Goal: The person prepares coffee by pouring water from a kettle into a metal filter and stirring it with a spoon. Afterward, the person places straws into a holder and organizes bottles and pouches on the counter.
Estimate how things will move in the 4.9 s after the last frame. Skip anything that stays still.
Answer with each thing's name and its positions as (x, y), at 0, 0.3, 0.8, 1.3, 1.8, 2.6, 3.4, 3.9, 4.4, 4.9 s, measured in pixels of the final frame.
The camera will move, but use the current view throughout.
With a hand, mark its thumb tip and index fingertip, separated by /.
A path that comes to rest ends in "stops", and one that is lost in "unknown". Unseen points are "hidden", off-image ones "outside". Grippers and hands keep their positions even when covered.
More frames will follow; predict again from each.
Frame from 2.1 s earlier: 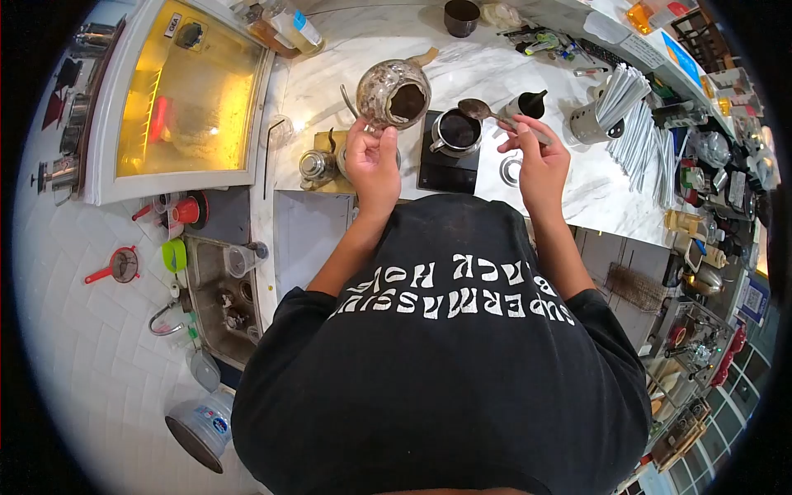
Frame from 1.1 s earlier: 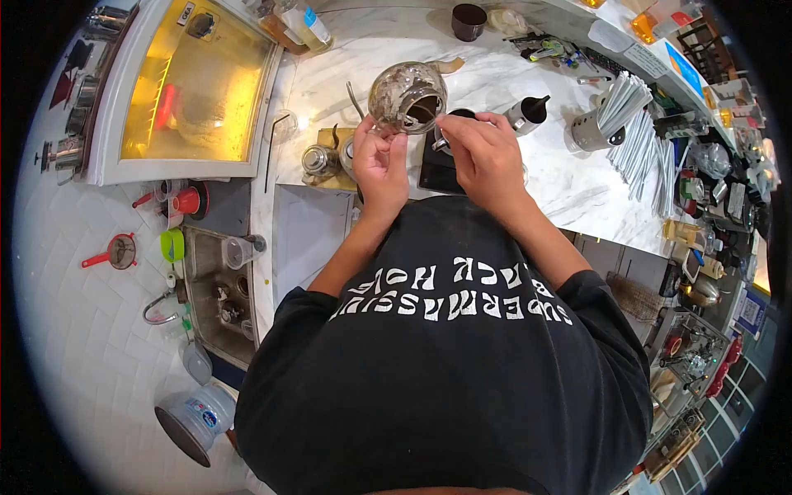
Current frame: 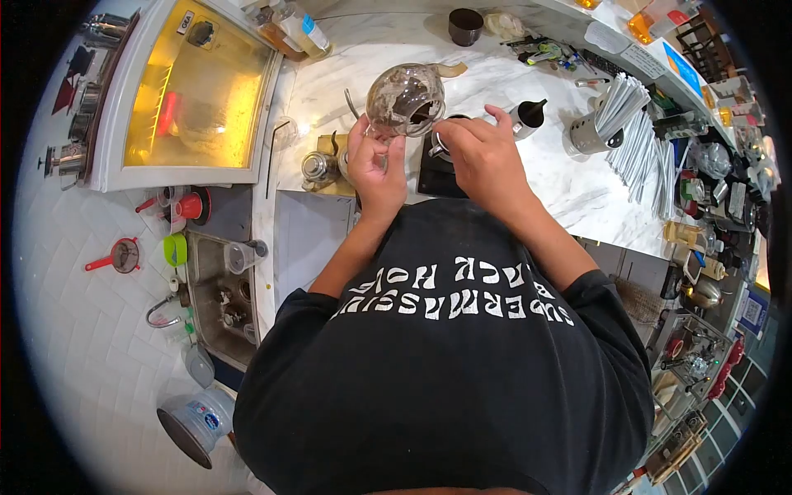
round glass teapot: (405, 99) (409, 100) (397, 108) (384, 132) (397, 138) (568, 182) (554, 181) stops
metal spoon: (426, 119) (431, 129) (448, 117) (476, 138) (496, 146) (567, 174) stops
left hand: (399, 140)/(390, 153) (403, 140)/(393, 153) (394, 147)/(387, 161) (376, 168)/(373, 182) (391, 177)/(385, 194) (550, 192)/(541, 204) (541, 190)/(535, 197) (514, 219)/(508, 218) (441, 239)/(440, 236) (316, 241)/(319, 238)
right hand: (452, 139)/(438, 128) (441, 140)/(436, 127) (474, 121)/(463, 114) (489, 161)/(482, 147) (516, 176)/(514, 163) (621, 207)/(631, 188) (629, 203)/(628, 192) (610, 206)/(610, 191) (545, 212)/(546, 194) (393, 220)/(402, 204)

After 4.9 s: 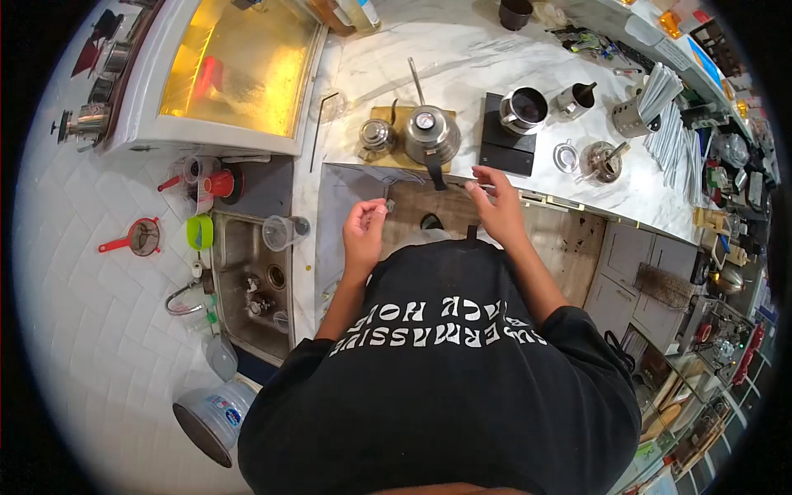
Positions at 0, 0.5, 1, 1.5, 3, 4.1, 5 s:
steel gooseneck kettle: (431, 134) (431, 134) (430, 135) (462, 173) (611, 183) (573, 203) (558, 205)
left hand: (380, 208)/(382, 206) (360, 205)/(363, 203) (354, 210)/(357, 209) (398, 200)/(392, 197) (471, 144)/(464, 131) (507, 124)/(500, 122) (509, 124)/(504, 124)
right hand: (469, 186)/(475, 170) (427, 161)/(447, 148) (433, 152)/(432, 178) (477, 203)/(484, 224) (638, 199)/(643, 222) (589, 225)/(590, 250) (569, 228)/(569, 256)

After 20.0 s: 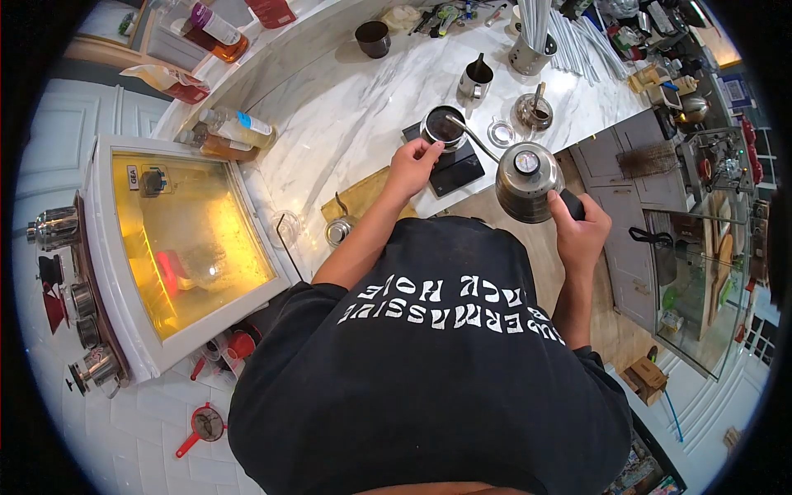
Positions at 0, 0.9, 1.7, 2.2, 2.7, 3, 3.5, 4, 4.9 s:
right hand: (553, 193)/(569, 215) (551, 196)/(569, 219) (559, 189)/(577, 213) (562, 188)/(583, 214) (560, 190)/(578, 213) (559, 189)/(579, 212) (562, 191)/(583, 213) stops

